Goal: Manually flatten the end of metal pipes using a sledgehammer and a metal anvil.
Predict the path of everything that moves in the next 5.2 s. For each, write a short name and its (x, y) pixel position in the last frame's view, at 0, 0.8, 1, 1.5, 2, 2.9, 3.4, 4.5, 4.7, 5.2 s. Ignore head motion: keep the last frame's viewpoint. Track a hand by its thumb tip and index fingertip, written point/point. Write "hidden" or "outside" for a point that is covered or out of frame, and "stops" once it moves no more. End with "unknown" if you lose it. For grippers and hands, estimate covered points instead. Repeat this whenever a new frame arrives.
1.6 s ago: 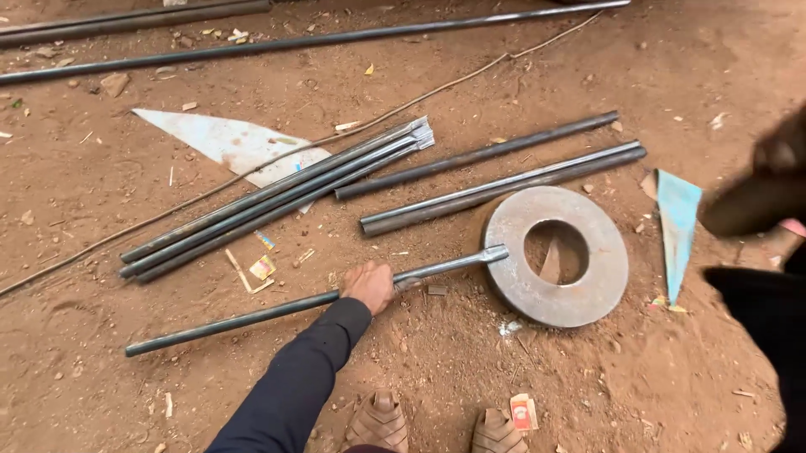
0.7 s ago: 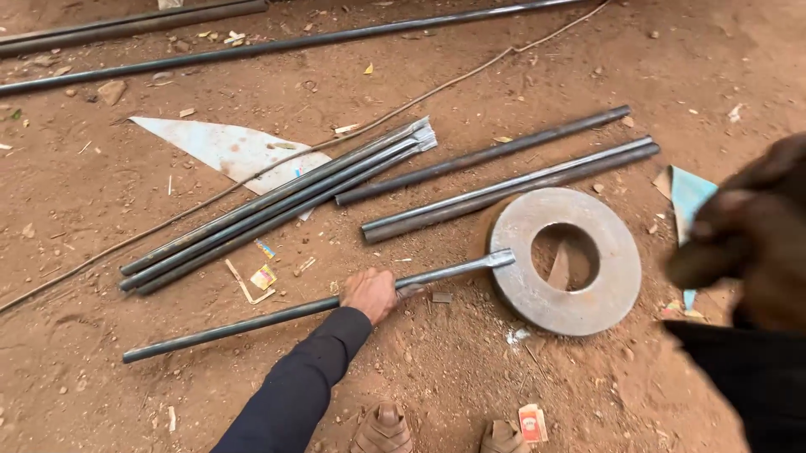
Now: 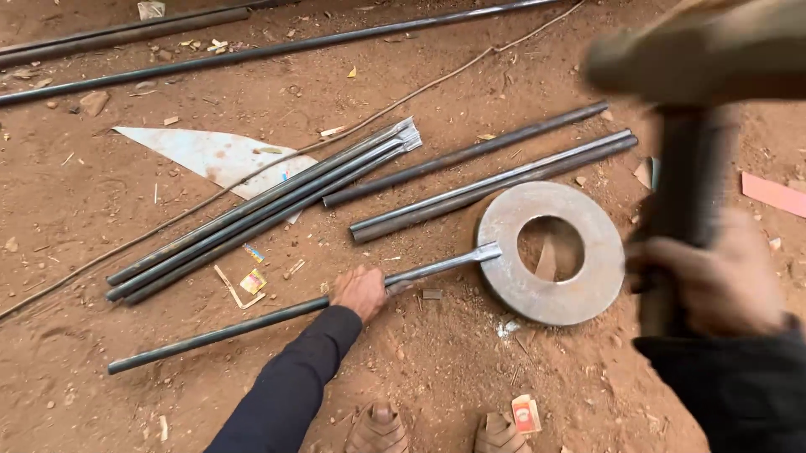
metal pipe with flattened end: (305, 308) (306, 315) (309, 314) (319, 312) (317, 315) (337, 319) (335, 314) (323, 296) stops
short-handled sledgehammer: (690, 157) (743, 165) (715, 178) (552, 305) (542, 318) (544, 320) (544, 320) (543, 310) (544, 311) (551, 309)
left hand: (403, 285)/(372, 293) (411, 290)/(373, 298) (410, 290)/(374, 299) (406, 291)/(373, 299) (395, 289)/(372, 303) (405, 302)/(386, 289) (397, 294)/(373, 308) stops
right hand: (630, 255)/(638, 248) (665, 241)/(670, 230) (629, 237)/(637, 232) (542, 354)/(546, 361) (540, 357)/(559, 348) (538, 359)/(550, 351) (538, 362)/(551, 354) (539, 348)/(559, 322) (539, 352)/(552, 332) (542, 358)/(561, 341)

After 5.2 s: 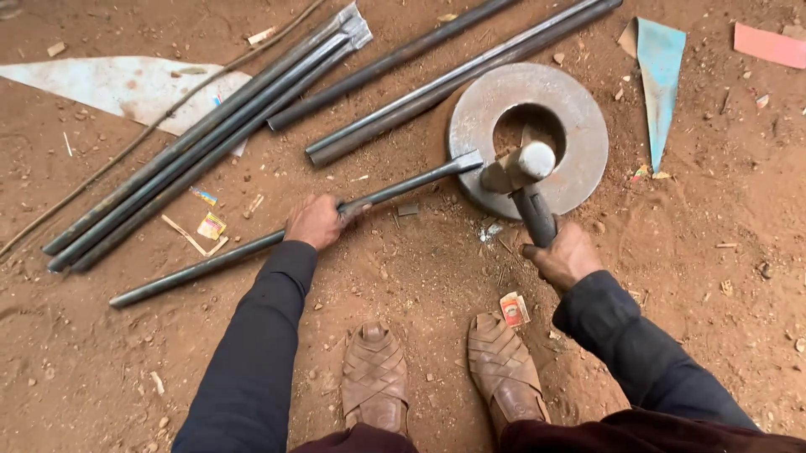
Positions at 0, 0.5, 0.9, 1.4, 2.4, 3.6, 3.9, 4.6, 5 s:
metal pipe with flattened end: (296, 232) (286, 228) (283, 230) (284, 236) (282, 227) (278, 240) (284, 245) (272, 245) (280, 252)
short-handled sledgehammer: (531, 204) (532, 198) (764, 57) (507, 174) (492, 129) outside (700, 34) (765, 59) (499, 186)
left hand: (368, 208)/(340, 218) (372, 199)/(338, 217) (372, 198)/(335, 216) (359, 204)/(341, 208) (337, 204)/(326, 204) (358, 212)/(338, 225) (351, 219)/(337, 225) (335, 219)/(328, 228) (352, 220)/(337, 226)
right hand: (525, 253)/(543, 234) (523, 249)/(534, 232) (664, 148)/(658, 139) (506, 234)/(516, 207) (484, 195)/(498, 183) (605, 123)/(612, 113) (485, 236)/(498, 228) (668, 147)/(683, 128) (503, 235)/(518, 213)

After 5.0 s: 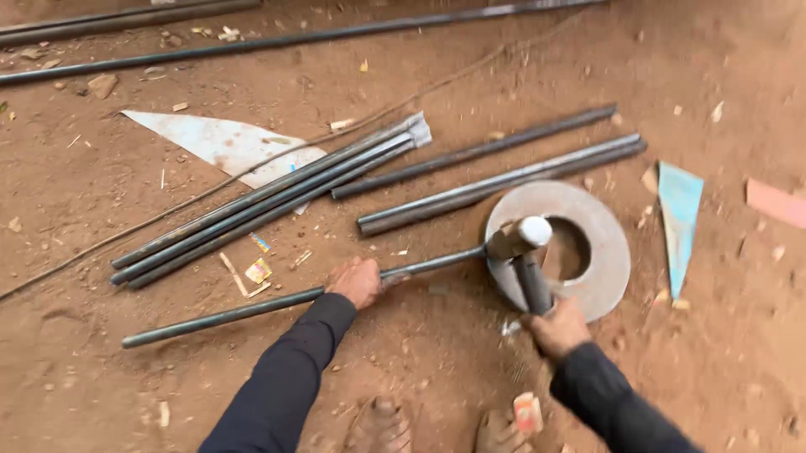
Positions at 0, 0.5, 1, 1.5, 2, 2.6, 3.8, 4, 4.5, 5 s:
short-handled sledgehammer: (529, 271) (774, 148) (531, 266) (753, 194) (589, 249) (522, 249) (572, 195) (752, 111) (525, 235) (689, 141)
left hand: (388, 276)/(373, 279) (404, 269)/(369, 279) (394, 274)/(368, 277) (403, 271)/(369, 285) (389, 273)/(367, 276) (398, 269)/(366, 279) (386, 273)/(367, 277) (403, 273)/(366, 283) (389, 277)/(367, 278) (397, 275)/(361, 285)
right hand: (528, 317)/(544, 299) (697, 204)/(704, 211) (530, 314)/(537, 306) (663, 204)/(688, 186) (574, 293)/(579, 298) (529, 296)/(545, 294) (566, 261)/(576, 263) (647, 204)/(655, 192) (534, 287)/(548, 291) (608, 203)/(620, 208)

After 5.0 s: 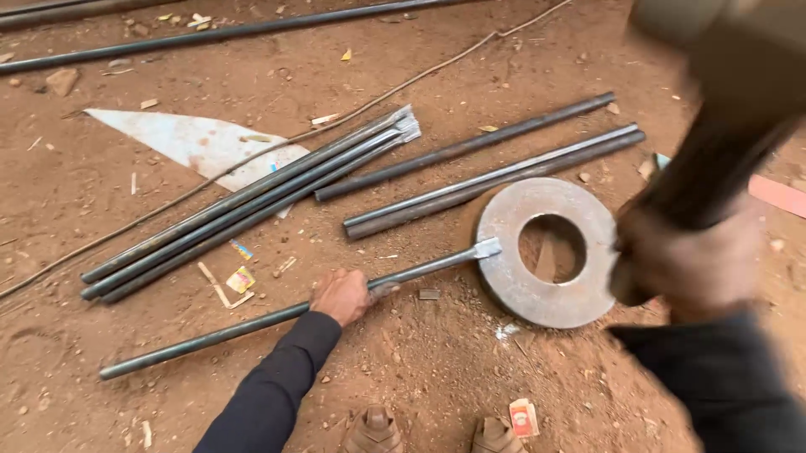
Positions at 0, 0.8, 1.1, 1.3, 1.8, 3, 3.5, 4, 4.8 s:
metal pipe with flattened end: (300, 310) (296, 316) (296, 316) (300, 312) (296, 313) (321, 304) (303, 303) stops
short-handled sledgehammer: (715, 157) (736, 195) (550, 262) (610, 230) (541, 286) (549, 315) (765, 254) (533, 298) (535, 265)
left hand: (393, 289)/(356, 300) (399, 291)/(358, 304) (395, 290)/(358, 302) (397, 288)/(360, 298) (396, 289)/(360, 299) (377, 289)/(353, 304) (383, 286)/(347, 296) (382, 289)/(354, 293) (374, 288)/(352, 289)
right hand: (622, 223)/(636, 228) (637, 260)/(654, 242) (545, 307)/(557, 318) (591, 295)/(600, 301) (536, 334)/(547, 333) (541, 361)/(555, 356) (684, 302)/(690, 289) (533, 331)/(544, 326) (533, 306)/(544, 305)

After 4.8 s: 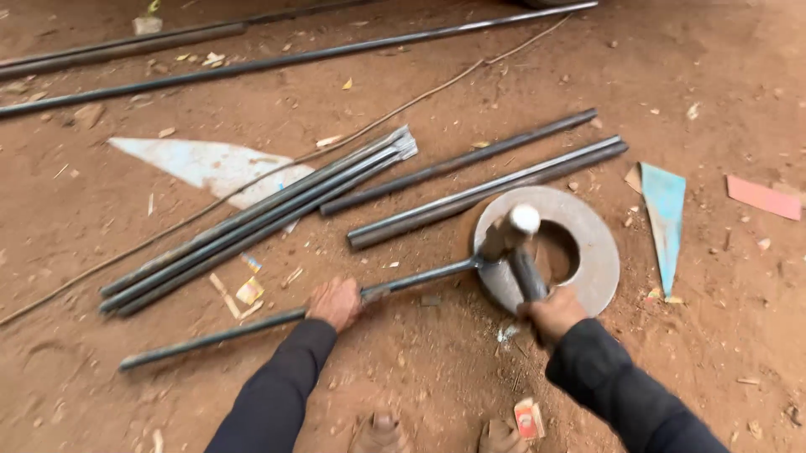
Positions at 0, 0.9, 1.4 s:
metal pipe with flattened end: (311, 311) (303, 321) (354, 310)
short-handled sledgehammer: (523, 262) (512, 249) (514, 273)
left hand: (373, 295)/(352, 299) (362, 298)/(354, 301) (347, 313)/(344, 309)

